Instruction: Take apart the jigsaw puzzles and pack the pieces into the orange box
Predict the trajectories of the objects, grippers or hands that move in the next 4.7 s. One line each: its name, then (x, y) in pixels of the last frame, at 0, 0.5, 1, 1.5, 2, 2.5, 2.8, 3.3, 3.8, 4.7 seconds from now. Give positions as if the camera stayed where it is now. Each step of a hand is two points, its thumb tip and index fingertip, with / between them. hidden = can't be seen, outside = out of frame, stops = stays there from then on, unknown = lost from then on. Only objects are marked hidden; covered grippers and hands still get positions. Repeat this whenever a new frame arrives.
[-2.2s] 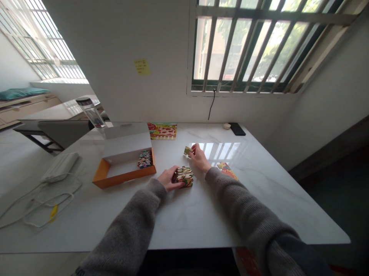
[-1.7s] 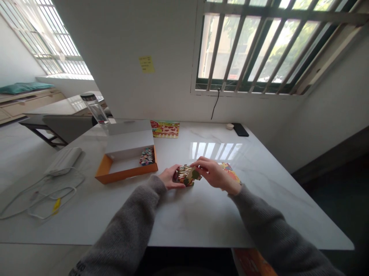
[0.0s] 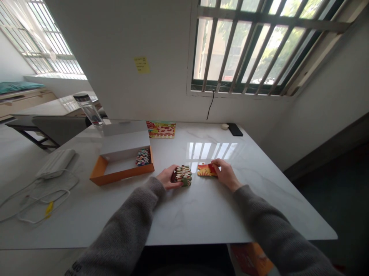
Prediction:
orange puzzle piece: (204, 169) (200, 164) (186, 178) hidden hidden hidden hidden hidden hidden hidden
orange and yellow puzzle piece: hidden hidden (203, 161) (202, 161) (200, 158) (191, 179) hidden hidden hidden hidden
red and yellow puzzle piece: hidden hidden (212, 170) (212, 170) (212, 170) (212, 170) (212, 170) (213, 172) (205, 173) (187, 188)
right hand: (215, 164)/(212, 164) (203, 165)/(201, 161) (190, 180)/(185, 174) (201, 162)/(207, 158) (199, 157)/(201, 156) (192, 181)/(191, 180) (189, 184)/(184, 182) (211, 176)/(213, 162) (206, 171)/(206, 172) (193, 190)/(190, 166)

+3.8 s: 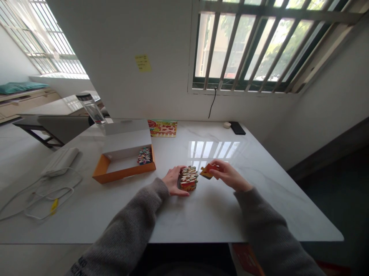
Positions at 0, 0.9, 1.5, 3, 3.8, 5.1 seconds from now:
thick stack of puzzle pieces: (188, 177) (189, 178) (189, 179) (191, 179) (188, 174) (127, 158)
red and yellow puzzle piece: (207, 172) (189, 187) hidden hidden hidden hidden
left hand: (188, 195)/(187, 169) (184, 194)/(186, 171) (190, 191)/(189, 172) (189, 191)/(191, 172) (188, 186)/(187, 168) (129, 163)/(126, 148)
right hand: (208, 170)/(208, 171) (195, 189)/(191, 165) (192, 190)/(192, 166) (199, 189)/(196, 168) (192, 185)/(191, 164) (180, 178)/(172, 171)

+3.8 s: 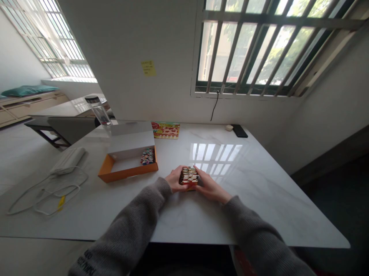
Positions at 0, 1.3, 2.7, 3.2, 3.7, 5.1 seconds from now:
orange box with white lid: (129, 160) (129, 160) (150, 168) stops
thick stack of puzzle pieces: (189, 176) (126, 158) (149, 170) stops
left hand: (189, 187)/(189, 169) (133, 163)/(130, 148) (152, 175)/(153, 162) (152, 180)/(154, 162) (143, 177)/(148, 158) (141, 176)/(140, 177)
right hand: (193, 187)/(193, 166) (182, 179)/(174, 172) (179, 177)/(178, 179) stops

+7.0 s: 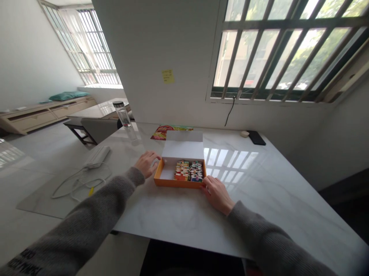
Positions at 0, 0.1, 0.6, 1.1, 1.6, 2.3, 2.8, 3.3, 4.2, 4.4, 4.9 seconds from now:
orange box with white lid: (181, 168) (190, 168) (217, 161) (225, 157) stops
farm picture jigsaw puzzle: (167, 131) (167, 131) (167, 131) (167, 131) (167, 131) (177, 131) (176, 132) (178, 143) (169, 157) stops
left hand: (156, 163)/(160, 161) (160, 164)/(164, 161) (189, 177)/(193, 163) (189, 153)/(190, 147) (193, 143)/(186, 138) (192, 144)/(193, 142) (192, 149)/(191, 148) (186, 164)/(187, 163) (149, 181)/(156, 179) (150, 182)/(157, 178) (152, 184)/(153, 180)
right hand: (203, 186)/(204, 187) (213, 186)/(213, 188) (240, 179)/(240, 180) (247, 174)/(247, 168) (217, 189)/(210, 187) (216, 191)/(213, 191) (218, 190)/(214, 191) (217, 189)/(214, 192) (202, 184)/(198, 179) (191, 174)/(190, 166) (191, 175)/(189, 173)

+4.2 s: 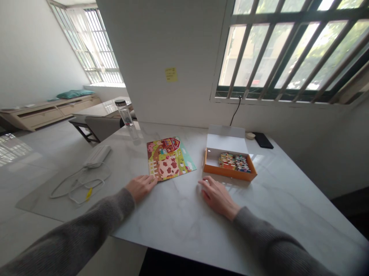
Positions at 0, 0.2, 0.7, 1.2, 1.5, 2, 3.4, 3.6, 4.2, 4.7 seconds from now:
farm picture jigsaw puzzle: (170, 159) (169, 159) (168, 160) (174, 172) (173, 172) (172, 168) stops
green-backed farm puzzle piece: hidden hidden hidden hidden hidden hidden (187, 177) (185, 176) (180, 173) (180, 173)
left hand: (148, 183)/(156, 181) (150, 184)/(157, 181) (152, 186)/(152, 183) (150, 204)/(153, 198) (166, 202)/(170, 194) (193, 198)/(192, 189) (185, 175)/(188, 171) (188, 177)/(188, 169) (177, 174)/(181, 169) (178, 175)/(182, 168)
right hand: (204, 189)/(200, 183) (192, 177)/(192, 169) (193, 179)/(191, 176) (204, 200)/(199, 198) (197, 201)/(192, 194) unknown

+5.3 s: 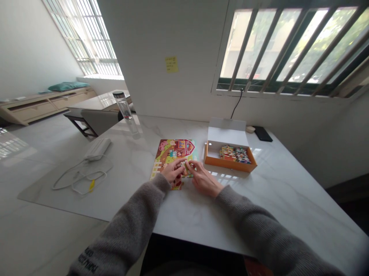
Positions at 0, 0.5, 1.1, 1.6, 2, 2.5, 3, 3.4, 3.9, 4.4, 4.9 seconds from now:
green-backed farm puzzle piece: (182, 166) (185, 169) (185, 169) (186, 170) (186, 170) (186, 170) (186, 169) (189, 171) (190, 170) (195, 178) (195, 180)
light blue puzzle piece with green back: hidden (195, 172) (195, 172) (195, 172) (196, 169) (200, 171) (196, 170) (199, 167) (195, 167) (196, 178) (196, 180)
light blue puzzle piece with green back: hidden hidden hidden (197, 161) (198, 160) (199, 160) (200, 159) (211, 162) (207, 166) (208, 161) (207, 166)
left hand: (186, 167)/(187, 160) (184, 171)/(187, 167) (184, 168)/(184, 169) (185, 171)/(185, 169) (185, 171)/(185, 170) (185, 170)/(184, 169) (189, 166)/(185, 169) (191, 166)/(189, 171) (192, 171)/(190, 170) (194, 179)/(189, 180) (193, 182)/(190, 182)
right hand: (194, 176)/(184, 163) (197, 174)/(193, 169) (199, 175)/(191, 170) (204, 170)/(201, 163) (194, 170)/(193, 167) (198, 173)/(200, 175) (200, 172)/(194, 170) (199, 172)/(200, 158) (196, 173)/(196, 161) (210, 165)/(211, 152) (208, 168)/(208, 169)

